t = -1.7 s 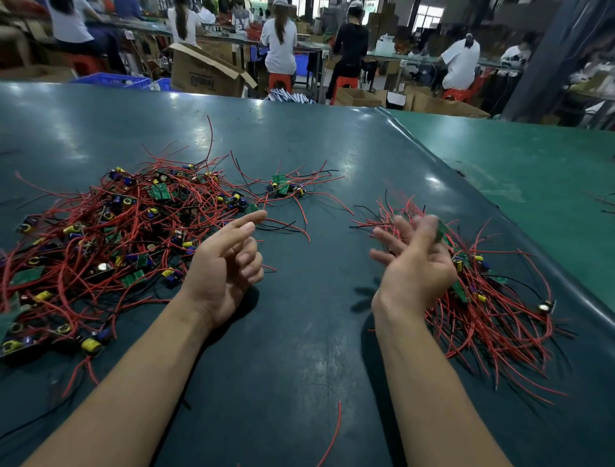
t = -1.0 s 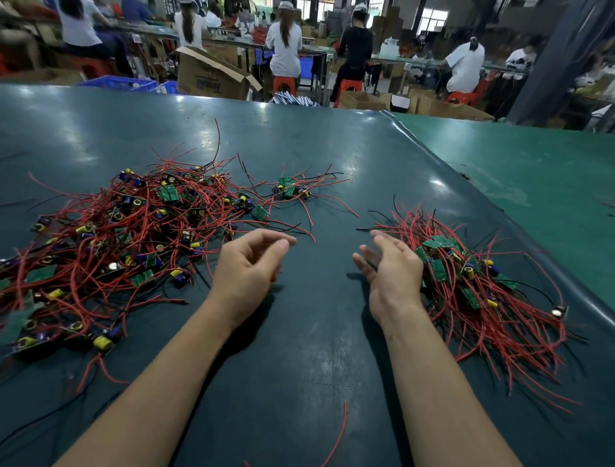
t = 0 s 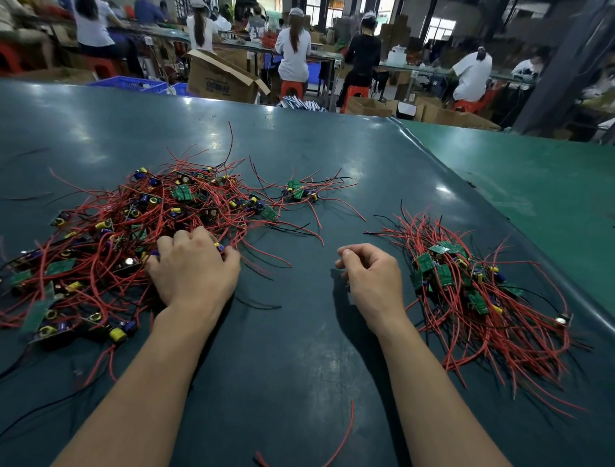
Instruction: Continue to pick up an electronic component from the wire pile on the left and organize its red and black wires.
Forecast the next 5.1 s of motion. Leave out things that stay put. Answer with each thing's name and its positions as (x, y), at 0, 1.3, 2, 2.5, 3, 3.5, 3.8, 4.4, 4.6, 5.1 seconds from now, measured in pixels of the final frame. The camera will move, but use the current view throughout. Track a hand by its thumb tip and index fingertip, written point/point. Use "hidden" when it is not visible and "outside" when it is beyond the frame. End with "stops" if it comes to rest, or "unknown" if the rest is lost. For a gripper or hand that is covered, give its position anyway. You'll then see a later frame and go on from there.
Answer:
green circuit board with red and black wires: (219, 247) (348, 235) (323, 246) (323, 252) (320, 256) (321, 258) (323, 260) (316, 256) stops
left hand: (227, 244)/(205, 242) (316, 250)/(325, 249) (313, 245)/(315, 243) (319, 251)/(320, 245) (326, 262)/(318, 254) (321, 260)/(321, 254) (323, 264)/(322, 255) (315, 256)/(314, 250) (316, 256)/(316, 252) (310, 259)/(315, 255)
right hand: (346, 252)/(337, 255) (338, 239)/(333, 224) (328, 247)/(327, 234) (326, 243)/(322, 236) (348, 236)/(335, 243) (378, 230)/(368, 234) (377, 238)/(386, 245) (337, 239)/(334, 243) (372, 232)/(372, 236) (396, 229)/(390, 232)

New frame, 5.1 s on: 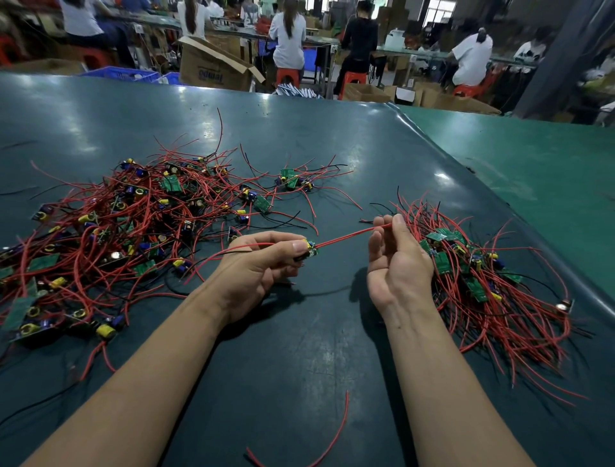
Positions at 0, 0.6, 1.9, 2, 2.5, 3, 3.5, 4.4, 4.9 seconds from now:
green circuit board with red and black wires: (307, 249) (286, 226) (294, 254) (294, 254) (308, 268) (306, 275) (308, 264) (272, 227) (276, 245)
left hand: (302, 250)/(307, 245) (281, 223)/(285, 217) (306, 233)/(331, 229) (305, 234)/(326, 237) (318, 252)/(321, 269) (317, 262)/(320, 279) (316, 248)/(321, 263) (262, 202)/(283, 209) (273, 207)/(287, 238)
right hand: (392, 216)/(386, 220) (377, 225)/(380, 230) (321, 221)/(302, 231) (320, 220)/(302, 232) (343, 222)/(334, 230) (358, 228)/(355, 216) (314, 231)/(304, 246) (285, 271)/(283, 242) (271, 267)/(278, 233)

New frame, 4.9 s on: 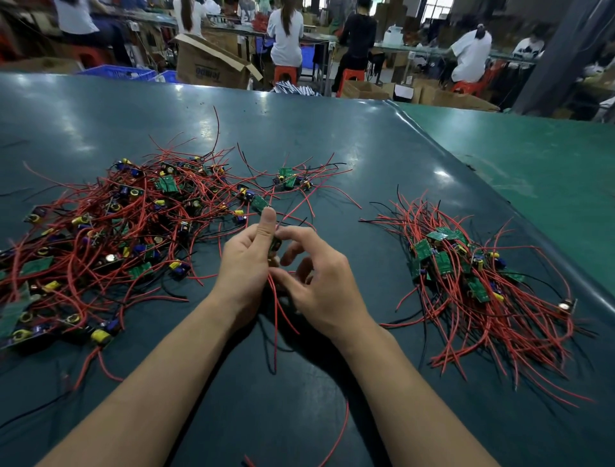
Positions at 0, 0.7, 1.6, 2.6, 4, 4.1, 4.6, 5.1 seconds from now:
green circuit board with red and black wires: (274, 246) (272, 244) (306, 235) (310, 241) (286, 219) (290, 219) (366, 213) (379, 233)
left hand: (271, 207)/(285, 238) (221, 196)/(286, 237) (301, 243)/(289, 234) (316, 249)/(312, 232) (291, 229)/(292, 217) (285, 226)/(293, 219) (277, 203)/(287, 226) (298, 225)/(293, 244)
right hand: (269, 269)/(276, 233) (263, 261)/(255, 245) (314, 219)/(311, 240) (387, 216)/(372, 221) (372, 212)/(367, 216) (315, 231)/(316, 219) (351, 213)/(360, 206) (357, 230)/(350, 232)

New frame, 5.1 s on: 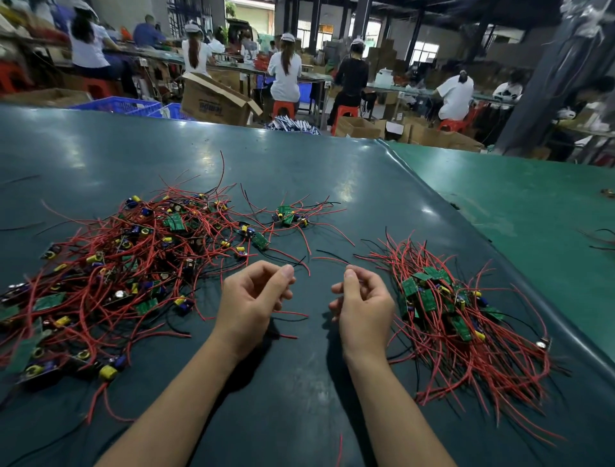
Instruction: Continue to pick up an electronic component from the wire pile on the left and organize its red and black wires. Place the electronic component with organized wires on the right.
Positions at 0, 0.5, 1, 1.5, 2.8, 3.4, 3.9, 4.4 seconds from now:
green circuit board with red and black wires: (369, 276) (379, 290) stops
green circuit board with red and black wires: hidden hidden hidden (199, 241) (301, 276) (302, 282) stops
left hand: (296, 268)/(291, 285) (241, 239)/(229, 255) (189, 307)/(176, 291) (212, 241)/(211, 233) (301, 287)/(292, 277) (308, 296)/(299, 278) (309, 298)/(301, 282) (312, 301)/(302, 285)
right hand: (350, 271)/(343, 272) (337, 278)/(330, 276) (336, 278)/(328, 279) (333, 278)/(325, 277) (317, 271)/(312, 272) (311, 269)/(303, 276) (339, 271)/(338, 260) (347, 268)/(349, 254)

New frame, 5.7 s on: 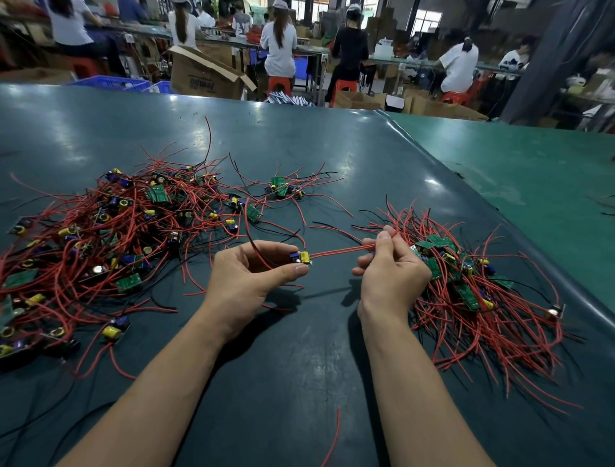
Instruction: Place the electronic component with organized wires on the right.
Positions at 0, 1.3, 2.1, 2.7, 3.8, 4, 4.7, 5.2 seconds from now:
green circuit board with red and black wires: (301, 257) (295, 286) (297, 287) (292, 277) (296, 270) (281, 239) (292, 242) (300, 253)
left hand: (307, 274)/(298, 254) (305, 270)/(321, 287) (301, 265)/(308, 272) (295, 254)/(298, 260) (299, 259)/(312, 258) (275, 239)/(282, 232) (287, 251)/(284, 232) (304, 264)/(298, 242)
right hand: (385, 235)/(382, 227) (315, 241)/(303, 245) (307, 242)/(300, 254) (305, 240)/(303, 256) (379, 221)/(355, 226) (298, 251)/(293, 242) (299, 240)/(299, 244) (314, 241)/(318, 248)

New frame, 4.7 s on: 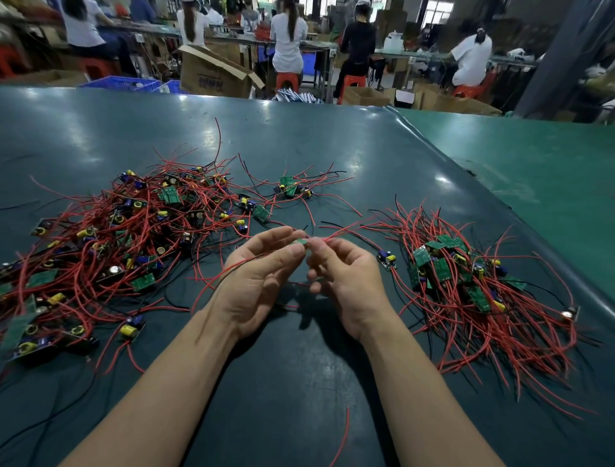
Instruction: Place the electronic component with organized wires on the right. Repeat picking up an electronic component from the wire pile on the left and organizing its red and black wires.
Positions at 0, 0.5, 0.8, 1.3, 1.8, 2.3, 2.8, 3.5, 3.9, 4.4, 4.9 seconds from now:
green circuit board with red and black wires: (302, 244) (310, 255) (302, 247) (287, 250) (299, 250) (362, 233) (448, 257) stops
green circuit board with red and black wires: hidden hidden hidden hidden hidden hidden hidden (190, 240) (251, 236) (304, 242) (303, 247)
left hand: (296, 253)/(293, 234) (314, 266)/(307, 244) (306, 267)/(298, 241) (284, 227)/(287, 248) (251, 215)/(270, 233) (203, 212)/(229, 221) (225, 240)/(210, 222) (171, 233)/(169, 240) (244, 223)/(245, 227) (293, 241)/(284, 266) (293, 240)/(293, 263)
right hand: (308, 241)/(308, 246) (323, 242)/(327, 250) (384, 230)/(387, 240) (273, 261)/(284, 262) (301, 241)/(315, 285) (374, 220)/(353, 271) (400, 236)/(386, 240) (361, 236)/(352, 243) (287, 263)/(298, 222) (322, 239)/(317, 232) (310, 249)/(309, 231)

